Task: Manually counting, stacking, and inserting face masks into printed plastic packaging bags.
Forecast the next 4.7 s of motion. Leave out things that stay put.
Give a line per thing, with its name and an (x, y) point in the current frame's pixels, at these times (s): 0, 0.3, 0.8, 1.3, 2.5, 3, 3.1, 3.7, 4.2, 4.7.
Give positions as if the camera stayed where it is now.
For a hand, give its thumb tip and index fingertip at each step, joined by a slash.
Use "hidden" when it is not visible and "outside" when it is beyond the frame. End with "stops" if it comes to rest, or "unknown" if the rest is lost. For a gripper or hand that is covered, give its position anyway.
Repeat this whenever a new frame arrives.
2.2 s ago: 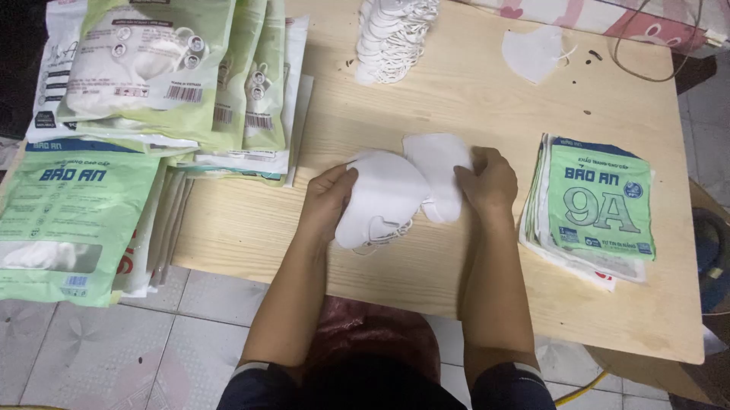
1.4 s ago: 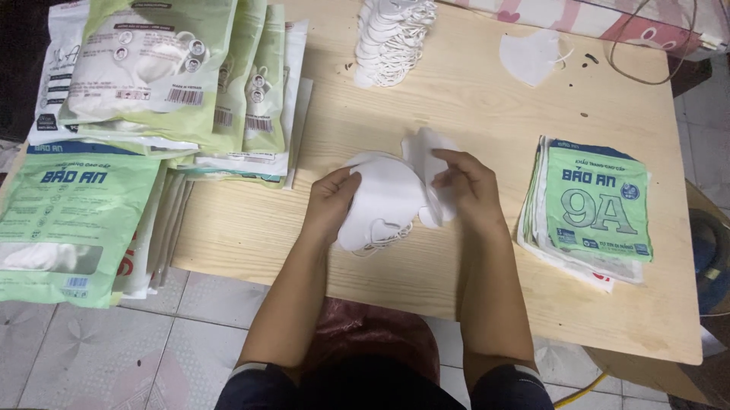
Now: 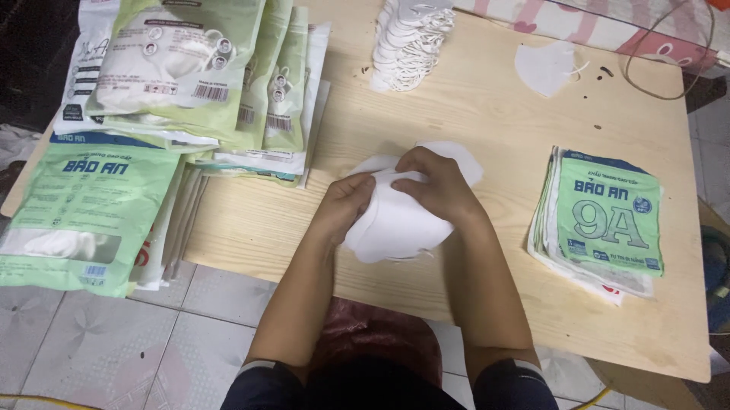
stack of white face masks: (394, 216) (387, 217) (385, 210) (384, 211) (393, 203) (388, 208) (387, 209) (389, 212) (391, 211) (388, 198)
small pile of white face masks: (454, 163) (454, 163) (454, 163) (454, 163) (458, 169) (459, 165) (459, 165) (459, 165) (459, 165) (450, 179)
left hand: (371, 183)/(382, 182) (370, 175)/(379, 178) (369, 177)/(373, 164) (368, 175)/(376, 170) (368, 172)/(371, 168) (376, 174)/(381, 165) (378, 176)/(385, 168) (383, 180)/(392, 173) (386, 183)/(397, 176) (352, 165)/(359, 157)
right hand: (397, 185)/(398, 167) (391, 184)/(387, 170) (396, 182)/(395, 177) (389, 176)/(386, 170) (483, 158)/(491, 152) (415, 179)/(395, 159) (417, 180)/(397, 166) (410, 183)/(399, 180) (404, 188)/(405, 166) (460, 173)/(483, 162)

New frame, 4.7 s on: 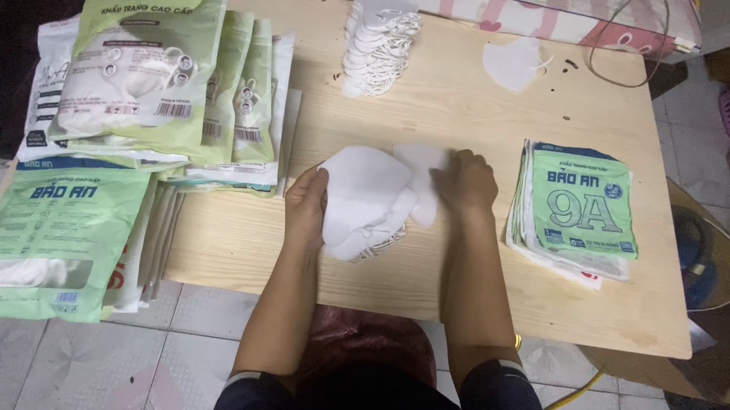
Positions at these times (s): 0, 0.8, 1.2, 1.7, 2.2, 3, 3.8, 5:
stack of white face masks: (364, 202) (365, 207) (358, 220) (367, 264) (318, 253) (369, 231) (366, 241) (365, 246)
small pile of white face masks: (423, 179) (383, 186) (345, 192) (345, 192) (348, 194) (418, 183) (398, 182) (398, 182)
left hand: (325, 171)/(332, 163) (342, 178)/(350, 170) (342, 203)/(352, 192) (345, 242)/(362, 232) (265, 251)/(273, 237) (343, 201)/(352, 191) (353, 215)/(358, 204) (343, 214)/(354, 207)
right hand: (434, 172)/(456, 160) (390, 184)/(387, 169) (386, 215)/(374, 205) (377, 242)/(375, 234) (352, 232)/(347, 220) (429, 170)/(429, 156) (427, 180)/(440, 154) (366, 219)/(374, 214)

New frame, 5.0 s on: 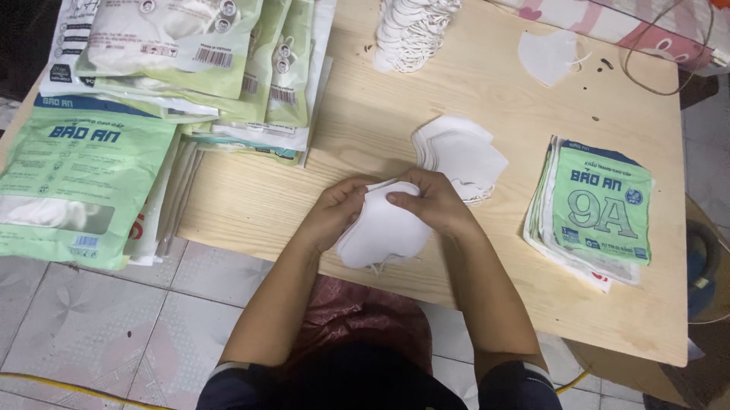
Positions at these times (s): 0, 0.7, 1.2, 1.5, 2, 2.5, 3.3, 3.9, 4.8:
stack of white face masks: (383, 224) (381, 212) stops
right hand: (389, 197)/(396, 193) (459, 154)/(466, 141) (461, 167)/(489, 136) (467, 165)/(486, 142) (502, 154)/(514, 144) (431, 182)/(440, 174) (436, 171)/(446, 170) (411, 183)/(417, 178) (510, 142)/(513, 141)

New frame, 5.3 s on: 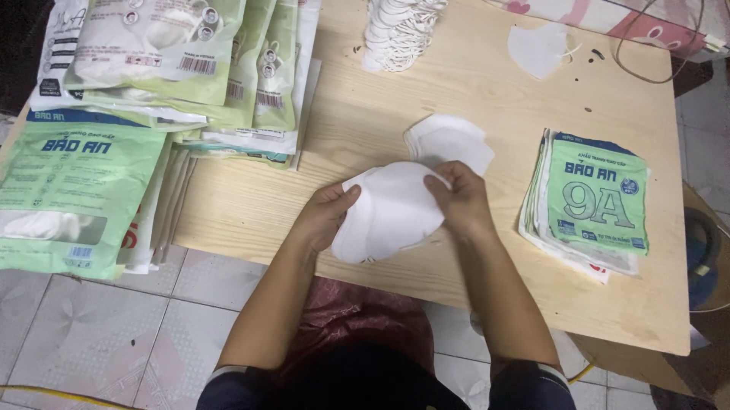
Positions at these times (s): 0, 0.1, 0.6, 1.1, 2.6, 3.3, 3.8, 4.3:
right hand: (430, 177)/(434, 173) (424, 180)/(427, 176) (463, 151)/(483, 134) (472, 158)/(513, 118) (417, 191)/(421, 184) (416, 195)/(417, 196) (410, 188)/(414, 177) (457, 148)/(489, 118)

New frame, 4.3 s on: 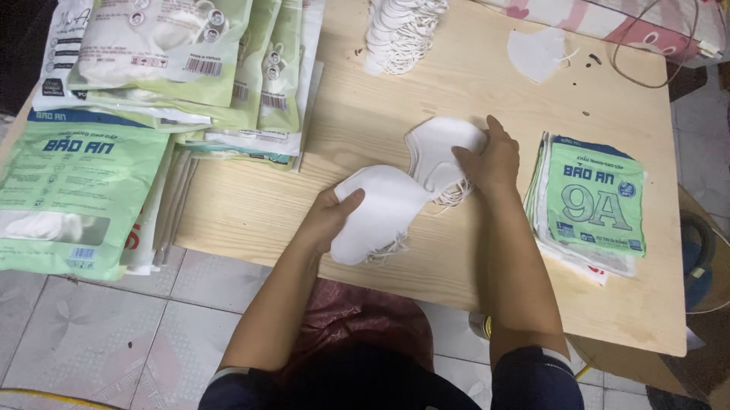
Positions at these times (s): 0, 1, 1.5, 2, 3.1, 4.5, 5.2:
stack of white face masks: (376, 212) (377, 210) (377, 209) (355, 194) (392, 190) (385, 197) (437, 157)
left hand: (363, 191)/(370, 186) (362, 187)/(369, 183) (340, 168)/(361, 172) (338, 174)/(339, 167) (363, 150)/(394, 158) (368, 194)/(370, 169) (378, 173)/(357, 149)
right hand: (459, 150)/(491, 120) (511, 130)/(515, 123) (416, 181)/(417, 173) (416, 169)/(416, 154) (399, 200)/(410, 171) (449, 175)/(444, 163) (454, 169)/(464, 160)

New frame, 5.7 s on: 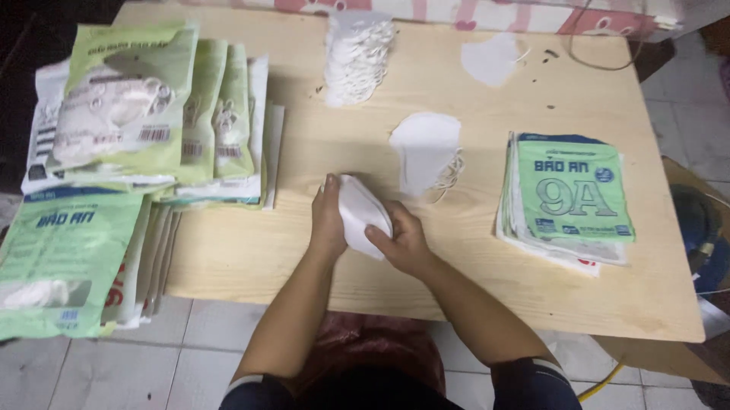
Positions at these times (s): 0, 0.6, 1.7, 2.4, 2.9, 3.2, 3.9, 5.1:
stack of white face masks: (363, 215) (355, 228) (354, 228) (353, 226) (352, 226) (353, 226) (354, 225) (362, 232)
left hand: (331, 180)/(344, 179) (330, 180)/(359, 187) (328, 181)/(360, 187) (328, 178)/(367, 185) (324, 177)/(362, 186) (325, 176)/(361, 186) (329, 177)/(361, 187) (341, 190)/(353, 195)
right hand: (371, 227)/(373, 208) (381, 224)/(375, 206) (374, 233)/(366, 216) (376, 228)/(366, 212) (378, 226)/(367, 205) (376, 228)/(363, 210) (369, 242)/(366, 212) (374, 231)/(368, 217)

